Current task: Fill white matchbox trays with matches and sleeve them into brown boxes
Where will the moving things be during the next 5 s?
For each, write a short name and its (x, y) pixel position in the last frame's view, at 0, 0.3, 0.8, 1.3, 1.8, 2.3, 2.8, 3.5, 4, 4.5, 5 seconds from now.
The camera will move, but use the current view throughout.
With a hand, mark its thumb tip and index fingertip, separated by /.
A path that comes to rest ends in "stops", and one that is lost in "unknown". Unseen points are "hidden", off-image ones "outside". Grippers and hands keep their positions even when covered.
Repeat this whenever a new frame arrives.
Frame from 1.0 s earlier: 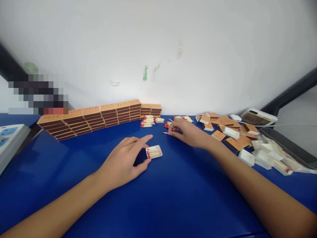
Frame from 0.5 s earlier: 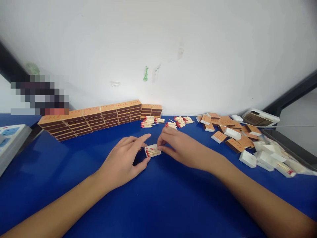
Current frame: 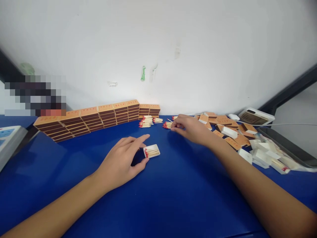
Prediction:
red-tipped wooden match: hidden hidden (170, 129) (169, 131) (170, 131) (168, 133) (153, 151) hidden hidden hidden hidden
right hand: (173, 128)/(173, 131) (174, 128)/(174, 131) (174, 128)/(174, 131) (171, 131)/(173, 134) (173, 131)/(175, 133) (169, 132)/(172, 135) (154, 150)/(156, 150) (173, 128)/(170, 130) stops

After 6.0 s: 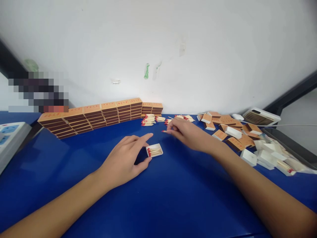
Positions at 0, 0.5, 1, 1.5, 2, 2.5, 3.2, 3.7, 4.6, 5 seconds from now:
red-tipped wooden match: (166, 132) (154, 148) hidden hidden hidden hidden hidden hidden hidden hidden
red-tipped wooden match: hidden hidden hidden hidden hidden hidden (171, 125) (171, 126) (154, 149) hidden
right hand: (169, 131)/(170, 134) (157, 147)/(157, 149) (158, 143)/(158, 144) (173, 126)/(173, 127) (177, 124)/(177, 127) (176, 125)/(175, 127) (175, 124)/(174, 127) (174, 126)/(173, 128) (157, 147)/(157, 148) (175, 124)/(172, 124)

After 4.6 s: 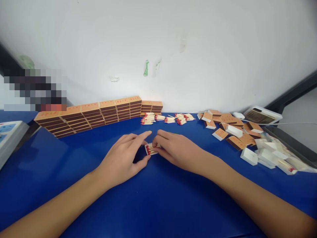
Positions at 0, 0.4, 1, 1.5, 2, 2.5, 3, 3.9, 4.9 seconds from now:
red-tipped wooden match: hidden hidden (170, 124) (169, 125) (153, 148) hidden hidden hidden hidden
red-tipped wooden match: hidden hidden hidden hidden hidden hidden hidden (169, 123) (163, 133)
right hand: (156, 146)/(156, 147) (174, 123)/(172, 123) (174, 124)/(174, 126) (173, 124)/(173, 127) (160, 144)/(157, 148) (163, 142)/(164, 143) (168, 128)/(167, 129) (172, 124)/(169, 124) (164, 133)/(167, 135)

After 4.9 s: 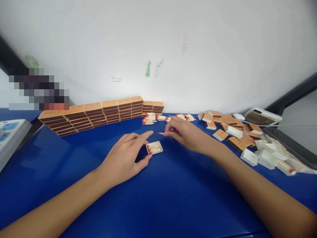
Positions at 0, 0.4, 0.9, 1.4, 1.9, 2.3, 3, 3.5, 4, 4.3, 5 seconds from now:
red-tipped wooden match: (163, 134) (155, 147) hidden hidden hidden hidden hidden hidden hidden hidden hidden
red-tipped wooden match: hidden hidden (170, 123) (170, 125) (155, 144) hidden hidden hidden hidden hidden hidden
red-tipped wooden match: hidden hidden hidden hidden hidden hidden (170, 122) (171, 124) (154, 146) hidden hidden
right hand: (165, 133)/(168, 135) (156, 146)/(159, 147) (174, 123)/(171, 124) (173, 124)/(173, 126) (159, 140)/(158, 145) (162, 134)/(161, 136) (173, 122)/(172, 124) (172, 124)/(173, 126) (156, 142)/(157, 145) (159, 139)/(159, 140) (158, 143)/(159, 145)

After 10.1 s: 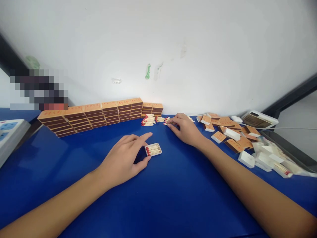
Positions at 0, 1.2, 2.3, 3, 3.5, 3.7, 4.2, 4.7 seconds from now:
red-tipped wooden match: (168, 124) (154, 148) hidden hidden hidden hidden hidden hidden
red-tipped wooden match: hidden hidden hidden (168, 123) (157, 139) (153, 147) hidden hidden
right hand: (170, 125)/(168, 126) (155, 146)/(157, 149) (172, 124)/(171, 126) (170, 123)/(170, 125) (160, 136)/(160, 139) (154, 145)/(156, 149) (155, 149)/(156, 153) (172, 124)/(168, 121)

